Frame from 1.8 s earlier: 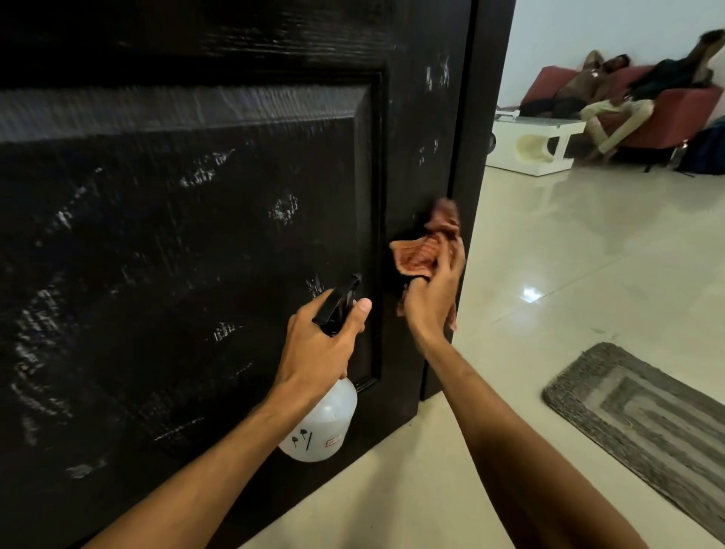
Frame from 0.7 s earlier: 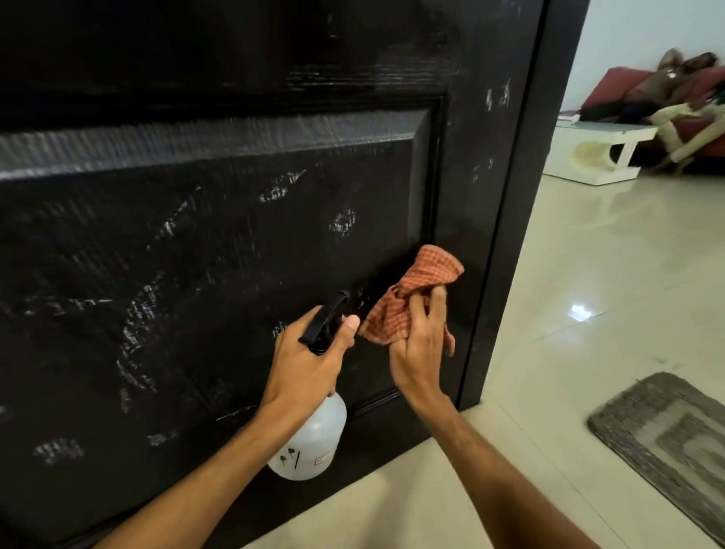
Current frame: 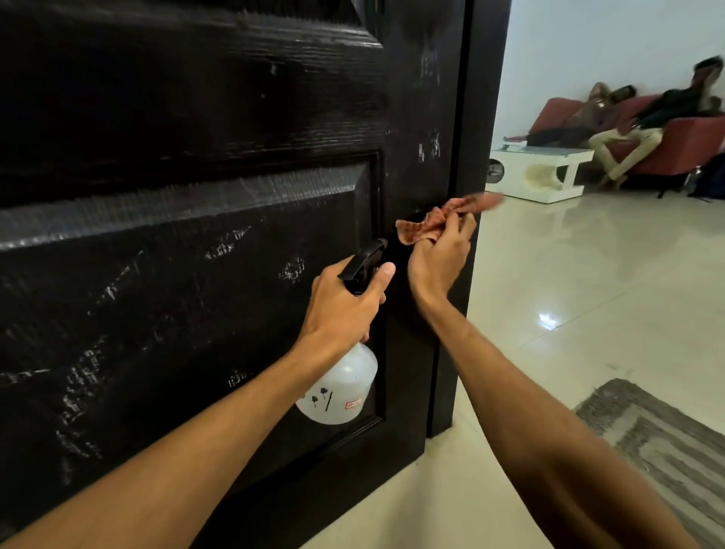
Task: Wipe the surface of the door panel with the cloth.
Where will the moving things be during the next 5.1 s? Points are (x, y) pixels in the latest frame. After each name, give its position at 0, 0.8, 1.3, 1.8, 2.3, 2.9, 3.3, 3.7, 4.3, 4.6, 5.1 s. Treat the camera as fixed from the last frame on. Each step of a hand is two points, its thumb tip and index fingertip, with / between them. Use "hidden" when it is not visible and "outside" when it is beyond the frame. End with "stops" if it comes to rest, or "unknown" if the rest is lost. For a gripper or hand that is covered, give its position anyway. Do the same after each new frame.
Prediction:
white spray bottle with black trigger: (341, 367) (315, 328) (207, 359) (62, 431) outside outside hidden hidden hidden outside outside
orange checkered cloth: (444, 220) (448, 155) (283, 163) (295, 193) (44, 227) outside outside outside outside outside (10, 437)
left hand: (388, 262)/(385, 278) (354, 201)/(353, 223) (241, 214)/(246, 232) (102, 258)/(120, 283) outside outside unknown
right hand: (433, 231)/(444, 208) (438, 181)/(456, 142) (289, 210)/(274, 158) (293, 180)/(291, 156) (22, 284)/outside outside outside outside outside outside (11, 463)/outside

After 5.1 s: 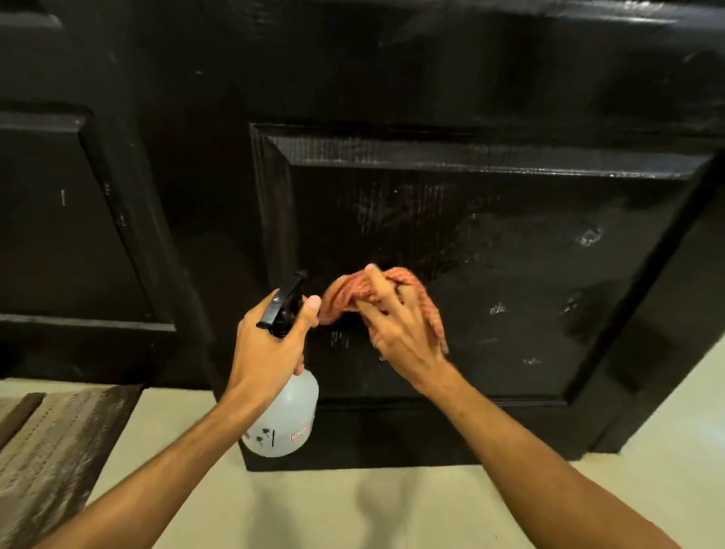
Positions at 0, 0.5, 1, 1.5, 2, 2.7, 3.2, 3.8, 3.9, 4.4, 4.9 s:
white spray bottle with black trigger: (281, 396) (295, 426) (261, 475) (247, 473) (212, 495) (175, 493) (257, 496) (276, 495) (280, 493) (367, 494) (436, 506)
orange checkered cloth: (383, 294) (426, 298) (335, 371) (323, 356) (253, 329) (255, 289) (325, 407) (369, 415) (338, 414) (410, 411) (565, 415)
left hand: (315, 299)/(314, 312) (322, 334)/(318, 348) (281, 381)/(278, 389) (262, 381)/(261, 393) (227, 398)/(226, 409) (193, 388)/(192, 400) (281, 402)/(280, 409) (298, 411)/(296, 421) (305, 410)/(303, 415) (396, 424)/(391, 432) (482, 437)/(469, 443)
right hand: (379, 309)/(363, 293) (415, 323)/(420, 294) (317, 394)/(310, 379) (306, 369)/(295, 351) (253, 354)/(239, 339) (263, 322)/(236, 295) (310, 427)/(304, 416) (367, 426)/(363, 415) (330, 419)/(324, 409) (424, 427)/(415, 413) (568, 427)/(569, 408)

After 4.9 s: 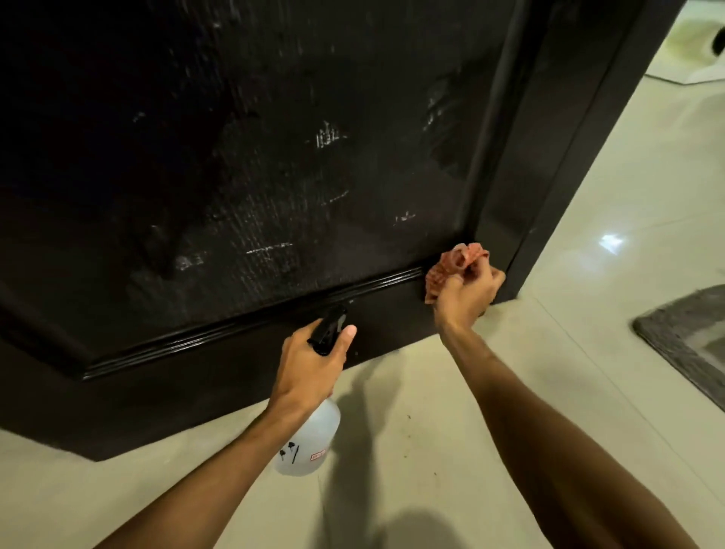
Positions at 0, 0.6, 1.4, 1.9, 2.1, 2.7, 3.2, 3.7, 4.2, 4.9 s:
white spray bottle with black trigger: (310, 421) (331, 403) (98, 474) (93, 473) (139, 402) (257, 281) (263, 194) outside outside outside
orange checkered cloth: (455, 267) (444, 283) (245, 269) (323, 245) (252, 242) (364, 119) (488, 11) outside outside (272, 46)
left hand: (355, 322)/(346, 333) (373, 310)/(365, 323) (129, 339)/(136, 356) (140, 325)/(143, 352) (188, 250)/(194, 271) (319, 119)/(318, 155) outside/(325, 34) outside outside outside
right hand: (460, 280)/(459, 258) (462, 294)/(459, 262) (252, 268)/(248, 250) (299, 284)/(313, 244) (268, 259)/(243, 226) (327, 173)/(318, 125) (490, 32)/outside outside outside (285, 68)/outside

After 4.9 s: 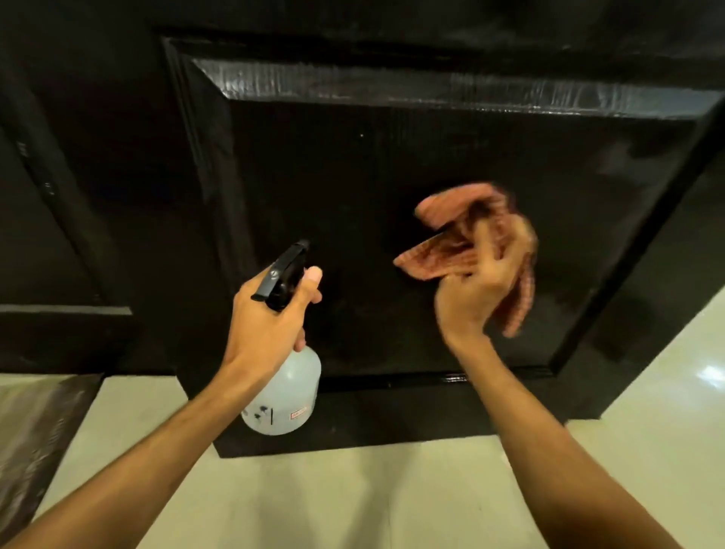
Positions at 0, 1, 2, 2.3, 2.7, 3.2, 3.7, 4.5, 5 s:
white spray bottle with black trigger: (282, 374) (233, 485) (336, 478) (396, 467) (471, 438) (471, 413) (484, 393) (546, 322) (560, 318)
orange checkered cloth: (471, 241) (308, 401) (424, 370) (534, 364) (550, 369) (510, 334) (589, 337) (628, 177) (662, 250)
left hand: (312, 273)/(313, 283) (254, 387)/(256, 404) (366, 392)/(360, 403) (430, 387)/(424, 398) (518, 367)/(504, 384) (520, 345)/(504, 356) (535, 323)/(526, 335) (608, 225)/(587, 241) (634, 224)/(608, 242)
right hand: (475, 253)/(482, 219) (292, 430)/(284, 409) (400, 376)/(405, 351) (517, 397)/(539, 368) (547, 384)/(560, 362) (512, 355)/(517, 325) (572, 343)/(599, 317) (604, 205)/(604, 173) (643, 262)/(643, 236)

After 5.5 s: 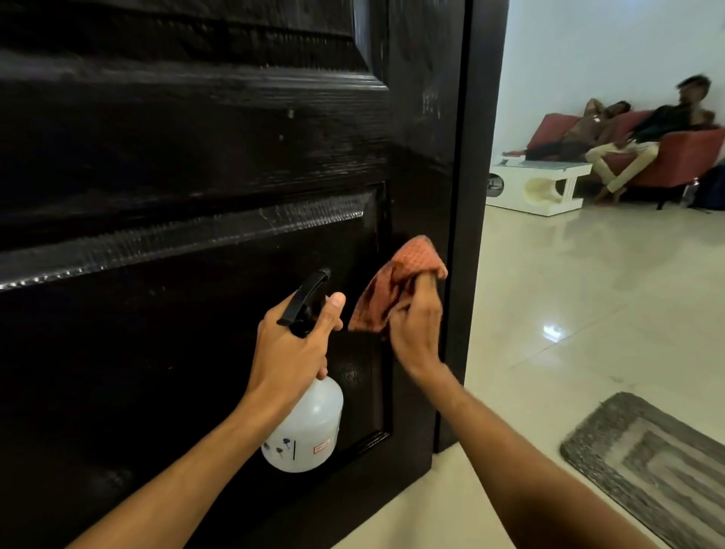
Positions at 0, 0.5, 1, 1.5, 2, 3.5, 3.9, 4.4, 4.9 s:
white spray bottle with black trigger: (302, 406) (313, 349) (234, 387) (26, 472) outside (94, 458) (233, 393) (272, 344) (314, 291)
orange checkered cloth: (399, 281) (439, 202) (366, 213) (264, 233) outside (304, 227) (373, 205) (425, 194) (414, 124)
left hand: (337, 293)/(336, 316) (349, 227)/(346, 253) (276, 242)/(277, 266) (70, 288)/(77, 314) outside (134, 278)/(140, 301) (270, 245)/(269, 262) (316, 205)/(313, 227) (351, 156)/(348, 187)
right hand: (411, 300)/(407, 269) (432, 222)/(425, 201) (359, 237)/(346, 203) (245, 251)/(234, 205) outside (304, 234)/(298, 201) (363, 216)/(370, 170) (434, 206)/(443, 172) (381, 154)/(377, 108)

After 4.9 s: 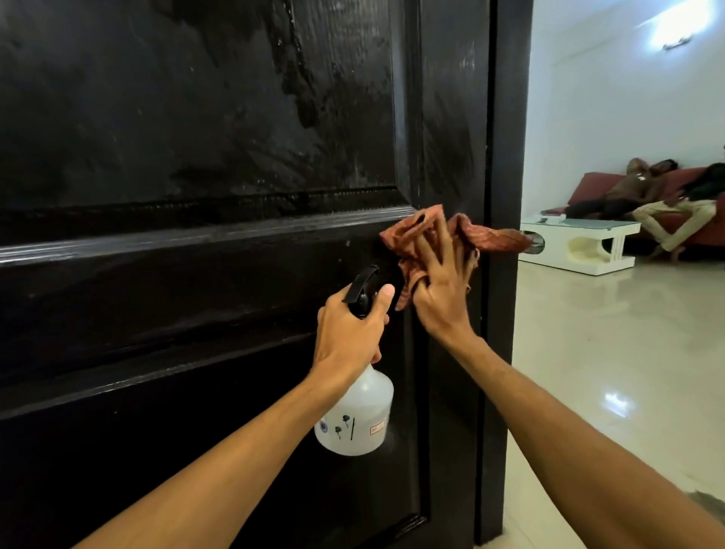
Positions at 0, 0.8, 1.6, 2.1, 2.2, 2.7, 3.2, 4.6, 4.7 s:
white spray bottle with black trigger: (356, 394) (145, 462) outside outside outside outside outside (258, 340) (265, 337)
orange checkered cloth: (439, 243) (293, 256) outside outside outside outside (58, 262) (453, 186) (411, 182)
left hand: (387, 285)/(384, 305) (183, 312)/(186, 331) outside outside outside outside outside (299, 207)/(299, 225) (304, 201)/(304, 224)
right hand: (412, 266)/(409, 231) (264, 302)/(246, 255) outside outside outside outside (32, 326)/outside (426, 197)/(440, 167) (381, 206)/(381, 165)

